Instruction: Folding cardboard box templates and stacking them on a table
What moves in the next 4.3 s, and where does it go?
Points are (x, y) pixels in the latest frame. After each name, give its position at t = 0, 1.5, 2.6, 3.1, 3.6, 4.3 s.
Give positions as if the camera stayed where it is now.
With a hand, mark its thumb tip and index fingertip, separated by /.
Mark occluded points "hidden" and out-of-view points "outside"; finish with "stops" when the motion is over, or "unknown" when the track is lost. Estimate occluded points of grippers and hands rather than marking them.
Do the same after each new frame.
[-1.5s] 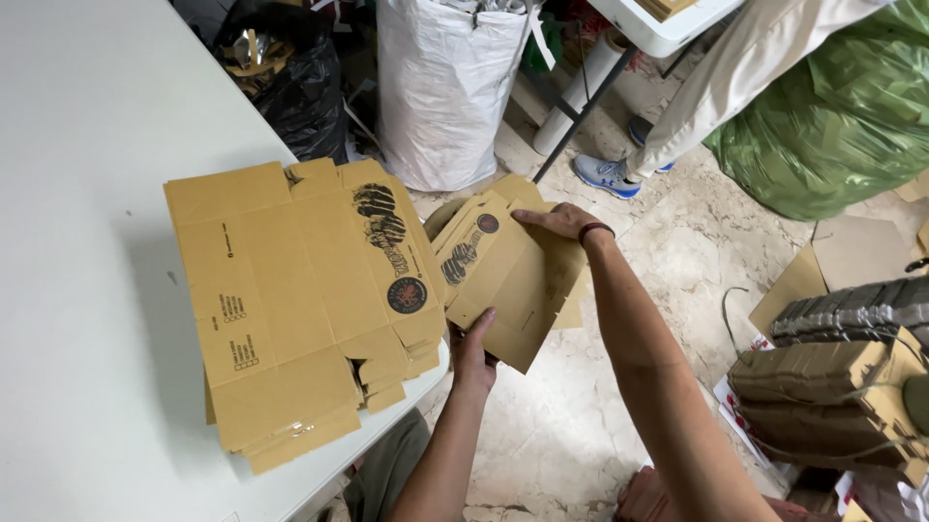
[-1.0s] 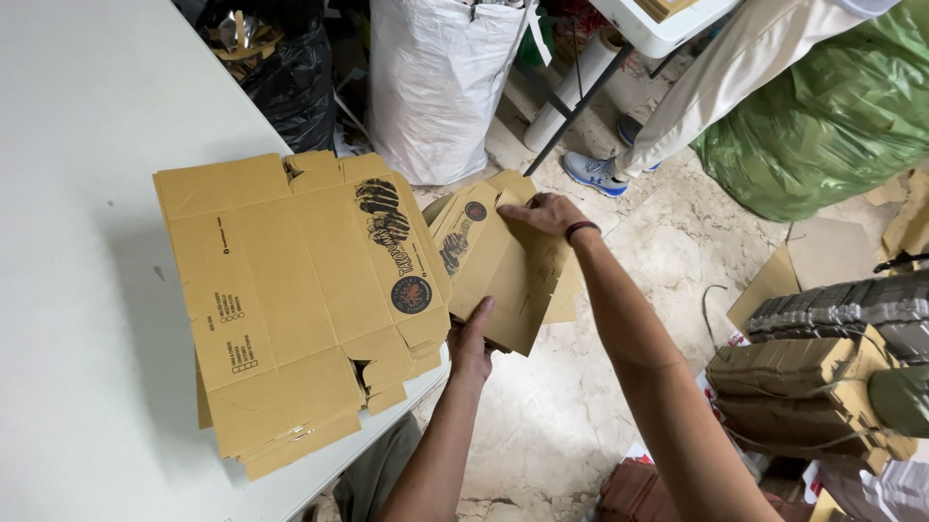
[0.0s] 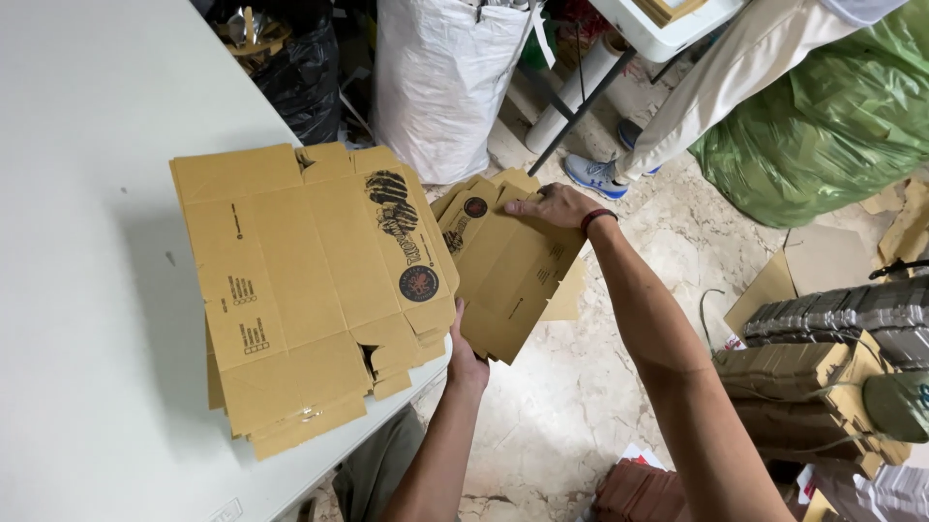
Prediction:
bundle of brown printed box templates: (504, 270) (357, 273) (288, 231) (292, 246) stops
thick bundle of brown printed box templates: hidden (542, 267) (542, 267) (533, 232) (519, 225) (528, 238)
left hand: (456, 288)/(477, 299) (300, 137)/(316, 155) (278, 125)/(337, 104) (361, 416)/(411, 360) (488, 262)/(459, 267) (477, 284)/(449, 271)
right hand: (496, 210)/(535, 199) (420, 394)/(406, 378) (542, 291)/(551, 306) (558, 264)/(573, 285) (529, 229)/(549, 240) (559, 241)/(538, 256)

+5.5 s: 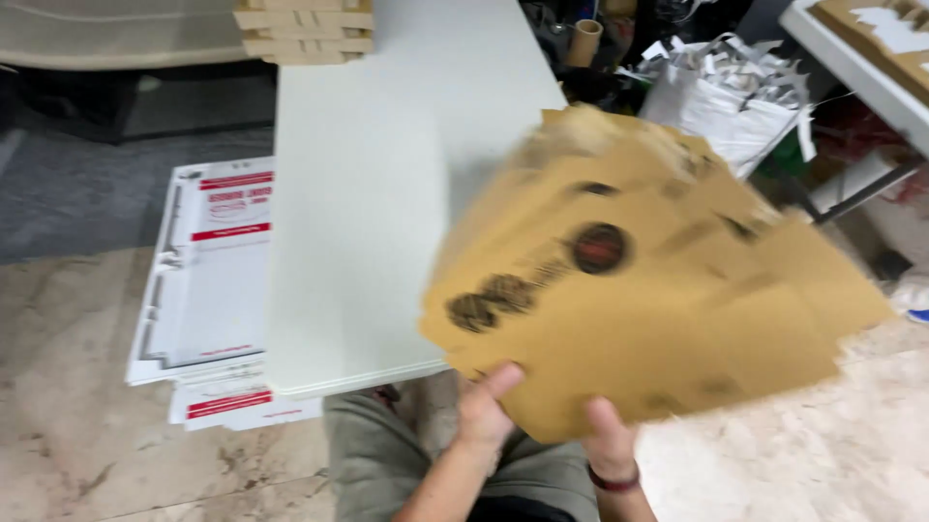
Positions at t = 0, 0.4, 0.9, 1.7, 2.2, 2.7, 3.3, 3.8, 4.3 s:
thick bundle of brown printed box templates: (639, 290) (302, 225) (331, 221) (321, 217) (276, 219) (280, 156) (494, 138) (627, 148) (621, 145)
left hand: (514, 371)/(502, 332) (282, 287)/(252, 249) (306, 273)/(278, 212) (295, 267)/(254, 205) (302, 281)/(263, 220) unknown
right hand: (598, 402)/(619, 362) (443, 231)/(473, 146) (431, 263)/(445, 218) (411, 239)/(452, 170) (315, 253)/(345, 199) (356, 114)/(378, 121) (590, 82)/(570, 99) (671, 127)/(715, 139) (674, 133)/(737, 140)

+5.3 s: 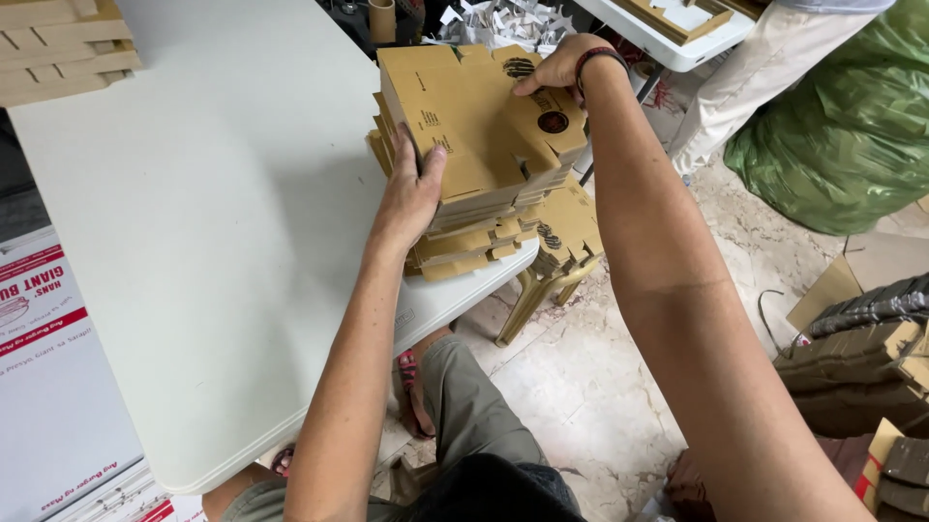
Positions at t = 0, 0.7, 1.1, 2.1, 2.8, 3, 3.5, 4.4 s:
thick bundle of brown printed box templates: (476, 123) (434, 75) (208, 272) (215, 291) (215, 294) (220, 294) (241, 289) (241, 283)
few brown printed box templates: hidden hidden (465, 130) (475, 130) (473, 135) (471, 129) (394, 150) (155, 217)
left hand: (439, 145)/(398, 124) (387, 159)/(334, 131) (123, 315)/(8, 267) (182, 339)/(110, 309) (182, 336)/(117, 317) (192, 337)/(118, 304) (192, 336)/(121, 316) (203, 348)/(130, 319)
right hand: (508, 93)/(559, 87) outside (173, 264)/(128, 205) (531, 132)/(573, 139) (535, 127)/(580, 108) (540, 105)/(563, 81) unknown

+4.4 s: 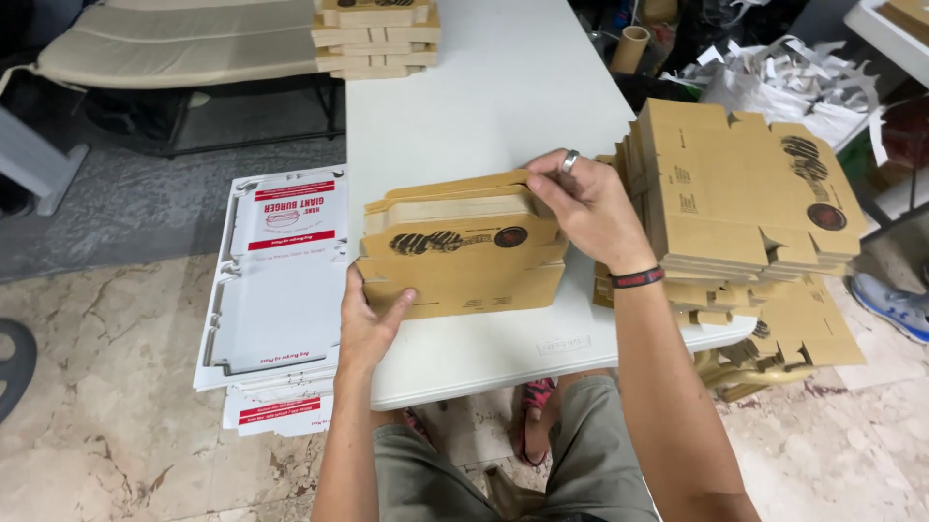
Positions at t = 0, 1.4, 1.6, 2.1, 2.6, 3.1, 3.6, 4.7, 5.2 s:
thick bundle of brown printed box templates: (462, 254) (456, 260) (459, 257) (463, 248) (471, 263) (470, 275) (443, 417) outside outside
left hand: (419, 294)/(381, 253) (418, 293)/(376, 255) (414, 292)/(360, 248) (409, 300)/(365, 251) (413, 309)/(363, 253) (411, 311)/(390, 271) (412, 426)/(397, 403) (373, 499)/(334, 460) (383, 454)/(404, 471)
right hand: (542, 181)/(530, 173) (559, 186)/(548, 178) (570, 171)/(553, 157) (527, 260)/(544, 201) (549, 279)/(564, 238) (434, 285)/(472, 243) (494, 395)/(551, 392) outside/(476, 487) outside/(459, 499)

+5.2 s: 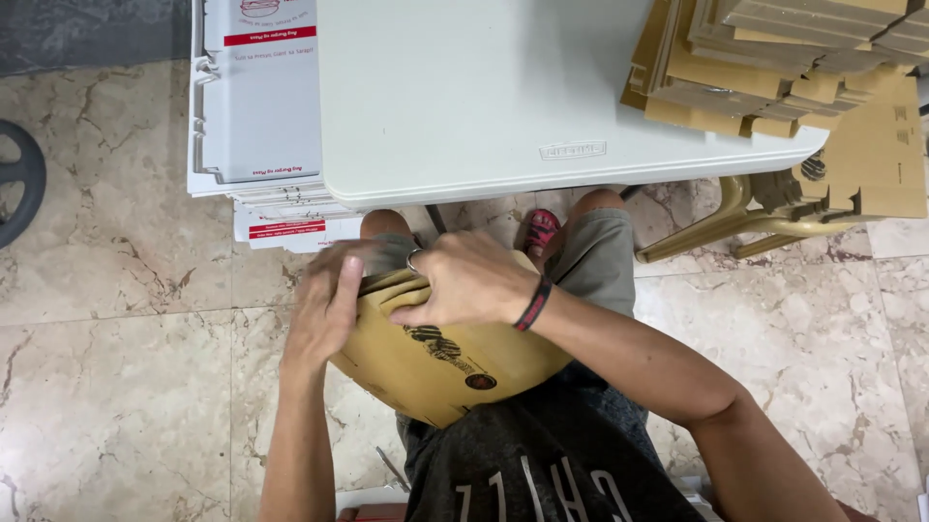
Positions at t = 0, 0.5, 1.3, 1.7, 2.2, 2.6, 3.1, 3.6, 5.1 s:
thick bundle of brown printed box templates: (443, 341) (453, 354) (454, 361) (460, 343) (457, 343) (453, 335) stops
left hand: (354, 248)/(385, 274) (328, 273)/(354, 314) (316, 289)/(342, 336) (320, 287)/(343, 327) (323, 276)/(345, 320) (328, 263)/(347, 307) (324, 254)/(343, 297) (319, 260)/(340, 304) (327, 261)/(347, 302)
right hand: (393, 320)/(434, 298) (562, 267)/(509, 280) (536, 363)/(511, 351) (526, 305)/(501, 259) (524, 339)/(492, 300) (511, 288)/(486, 248) (502, 314)/(488, 288) (498, 313)/(484, 290) (501, 317)/(471, 285)

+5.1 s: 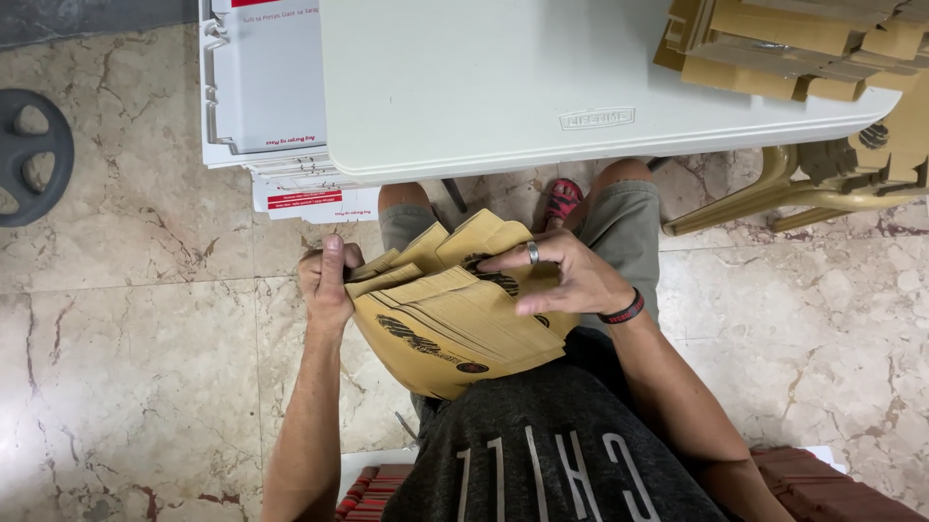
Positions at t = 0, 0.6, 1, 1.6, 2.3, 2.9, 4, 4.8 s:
right hand: (510, 301)/(480, 267) (511, 286)/(485, 247) (510, 315)/(484, 265) (514, 281)/(491, 241) (513, 316)/(490, 264) (507, 292)/(474, 257) (502, 316)/(479, 258) (503, 330)/(479, 270)

